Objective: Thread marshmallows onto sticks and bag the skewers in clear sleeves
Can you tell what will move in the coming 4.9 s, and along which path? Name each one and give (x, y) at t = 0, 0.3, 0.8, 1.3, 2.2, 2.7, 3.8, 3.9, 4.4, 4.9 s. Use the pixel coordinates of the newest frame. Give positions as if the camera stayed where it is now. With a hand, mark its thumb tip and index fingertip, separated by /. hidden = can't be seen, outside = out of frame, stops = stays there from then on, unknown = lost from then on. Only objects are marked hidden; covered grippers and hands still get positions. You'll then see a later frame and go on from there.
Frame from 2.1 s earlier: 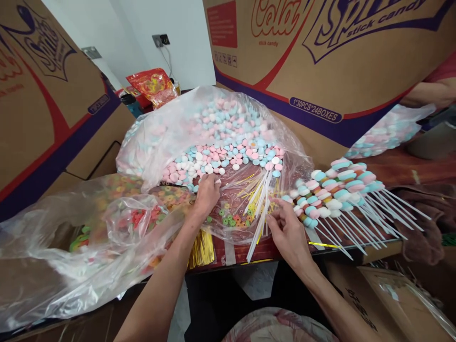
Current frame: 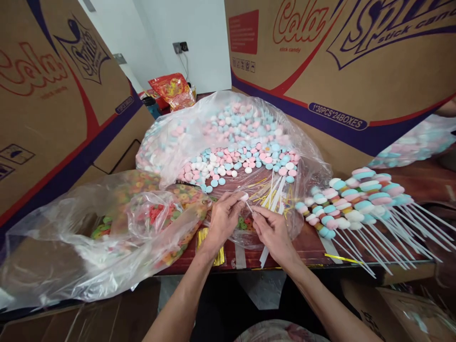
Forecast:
white skewer stick: (252, 210) (255, 206) (254, 208) (255, 208) (241, 220) (241, 221) (254, 238) (259, 236) (257, 233) (255, 234)
pink and white marshmallow: (244, 198) (252, 201) (250, 202) (252, 202) (238, 216) (237, 216) (250, 233) (255, 229) (253, 226) (251, 228)
green gummy ring: hidden hidden hidden hidden (224, 204) (229, 207) (247, 228) (254, 225) (251, 222) (249, 223)
left hand: (245, 203)/(250, 195) (234, 188)/(240, 185) (229, 185)/(229, 179) (228, 215)/(237, 216) (229, 205)/(228, 205) (227, 206)/(223, 204) (239, 222)/(233, 212) (223, 205)/(224, 199) (216, 208)/(221, 207) (216, 217)/(223, 215)
right hand: (252, 212)/(244, 213) (257, 210)/(251, 209) (257, 212)/(250, 211) (258, 213)/(251, 210) (247, 225)/(239, 228) (247, 226)/(240, 229) (257, 241)/(252, 248) (260, 239)/(255, 243) (258, 237)/(252, 235) (257, 238)/(250, 235)

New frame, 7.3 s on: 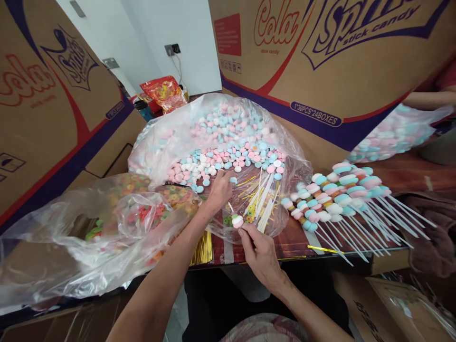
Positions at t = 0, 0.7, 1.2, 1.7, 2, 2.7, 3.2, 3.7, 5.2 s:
white skewer stick: (241, 228) (241, 228) (248, 228) (247, 227) (242, 226) (237, 228) (234, 232) (233, 235) (244, 228)
pink and white marshmallow: (238, 221) (237, 223) (244, 223) (244, 222) (239, 220) (233, 223) (230, 228) (229, 231) (240, 223)
green gummy ring: (236, 218) (235, 218) (238, 217) (241, 216) (237, 215) (230, 218) (227, 223) (226, 227) (239, 217)
blue and white marshmallow: (233, 181) (228, 202) (243, 215) (239, 210) (235, 210) (227, 212) (223, 217) (222, 221) (237, 212)
orange gummy ring: hidden hidden hidden hidden hidden (223, 206) (218, 212) (216, 216) (233, 207)
left hand: (231, 183)/(236, 177) (229, 204)/(230, 196) (238, 218)/(250, 209) (215, 199)/(218, 201) (216, 205)/(220, 201) (218, 208)/(223, 203) (217, 209)/(219, 210) (217, 210)/(221, 218) (202, 182)/(207, 179)
right hand: (242, 230)/(235, 229) (241, 229)/(239, 237) (246, 226)/(246, 238) (246, 228)/(246, 240) (242, 230)/(237, 231) (240, 232)/(232, 232) (237, 235)/(230, 237) (236, 237)/(232, 243) (245, 229)/(240, 235)

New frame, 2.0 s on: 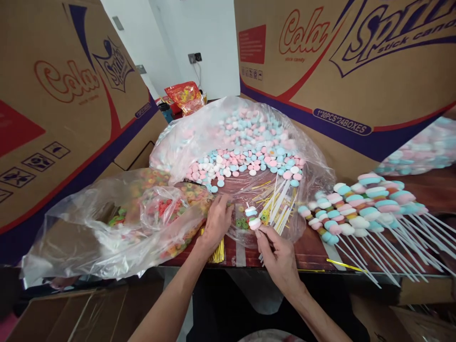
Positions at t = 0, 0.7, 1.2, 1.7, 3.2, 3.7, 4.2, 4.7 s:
white skewer stick: (258, 229) (253, 231) (249, 235) (249, 238) (260, 231) (258, 233) stops
pink and white marshmallow: (255, 223) (249, 225) (245, 230) (244, 233) (256, 226) (255, 226) (249, 227) (251, 225)
green gummy ring: (253, 218) (246, 219) (242, 224) (241, 228) (255, 220) (253, 221) (246, 222) (248, 220)
blue and white marshmallow: (251, 212) (243, 214) (239, 218) (237, 222) (253, 214) (251, 215) (244, 216) (246, 214)
orange gummy ring: hidden (239, 207) (234, 213) (232, 216) (250, 209) (248, 209) (240, 210) (243, 209)
blue and white marshmallow: hidden hidden hidden hidden hidden (222, 179) (234, 199) (239, 204)
left hand: (231, 206)/(234, 202) (234, 209)/(239, 204) (234, 209)/(235, 211) (234, 210)/(236, 219) (217, 182)/(222, 180) (221, 184)/(228, 180) (237, 200)/(237, 194) (238, 206)/(241, 199)
right hand: (258, 234)/(252, 234) (255, 235)/(247, 235) (252, 238)/(245, 239) (252, 239)/(246, 246) (261, 233)/(255, 239) (261, 233)/(255, 237) (255, 235)/(246, 233) (258, 234)/(252, 239)

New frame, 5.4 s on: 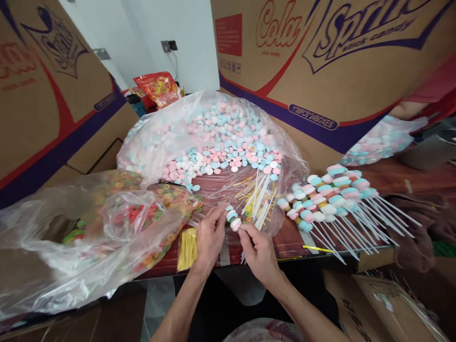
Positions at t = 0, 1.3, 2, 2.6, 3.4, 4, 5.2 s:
white skewer stick: (239, 230) (382, 193) hidden hidden hidden hidden hidden
white skewer stick: hidden hidden (253, 180) (244, 200) (248, 198) (239, 213) (239, 217)
pink and white marshmallow: hidden hidden hidden hidden (239, 166) (227, 199) (236, 213)
right hand: (240, 229)/(235, 236) (375, 196)/(371, 190) (256, 187)/(254, 178) (254, 209)/(250, 213) (257, 206)/(251, 210) (247, 220)/(238, 223) (242, 219)/(239, 225)

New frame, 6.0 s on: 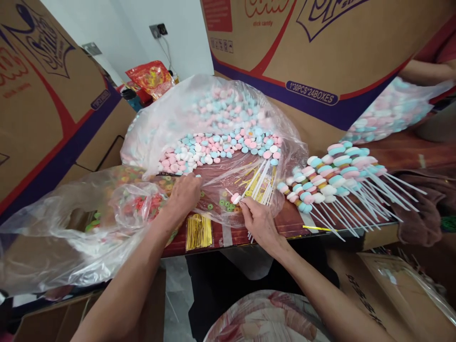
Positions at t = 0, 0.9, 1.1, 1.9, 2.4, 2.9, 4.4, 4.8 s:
pink and white marshmallow: (236, 199) (230, 203) (230, 204) (236, 198) (232, 201) (245, 197) (237, 193) (236, 193)
orange gummy ring: hidden (220, 195) (222, 197) (219, 188) (219, 191) (242, 194) (233, 189) (233, 189)
left hand: (194, 186)/(198, 189) (222, 196)/(219, 190) (224, 197)/(223, 191) (220, 187)/(214, 181) (220, 189)/(214, 186) (241, 191)/(236, 187) (220, 158)/(221, 159) (226, 162)/(228, 163)

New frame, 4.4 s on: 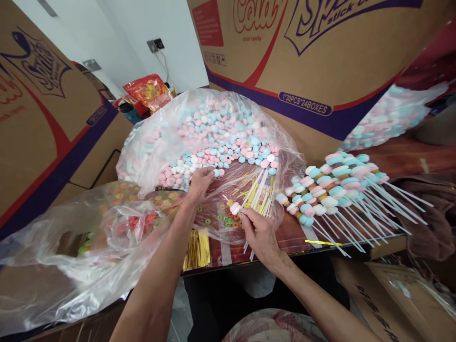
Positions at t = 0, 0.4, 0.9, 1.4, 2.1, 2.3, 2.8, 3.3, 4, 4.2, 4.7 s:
white skewer stick: (239, 213) (239, 212) (241, 211) (240, 212) (248, 212) (246, 213) (244, 206) (242, 208) (240, 208) (234, 214) (233, 216)
pink and white marshmallow: (235, 208) (235, 208) (237, 207) (235, 209) (245, 210) (241, 208) (240, 200) (238, 202) (236, 203) (229, 208) (227, 212)
orange gummy ring: (231, 203) (231, 203) (232, 202) (231, 204) (237, 204) (239, 205) (236, 195) (234, 197) (233, 199) (225, 203) (224, 207)
blue and pink marshmallow: (217, 173) (222, 172) (219, 182) (222, 194) (241, 206) (236, 201) (233, 191) (231, 193) (229, 195) (221, 200) (219, 204)
left hand: (218, 170)/(219, 170) (224, 173)/(226, 173) (225, 184)/(222, 178) (224, 196)/(223, 187) (239, 210)/(243, 200) (226, 205)/(231, 195) (226, 218)/(232, 217) (227, 213)/(233, 212) (223, 204)/(227, 204) (210, 192)/(211, 196) (208, 192)/(208, 195)
right hand: (242, 214)/(237, 217) (242, 214)/(237, 217) (243, 213)/(238, 215) (241, 216)/(237, 219) (248, 214)/(247, 222) (248, 212)/(245, 218) (249, 212)/(242, 211) (246, 212)/(241, 213) (244, 213)/(240, 215) (240, 217)/(236, 219) (237, 218)/(233, 223)

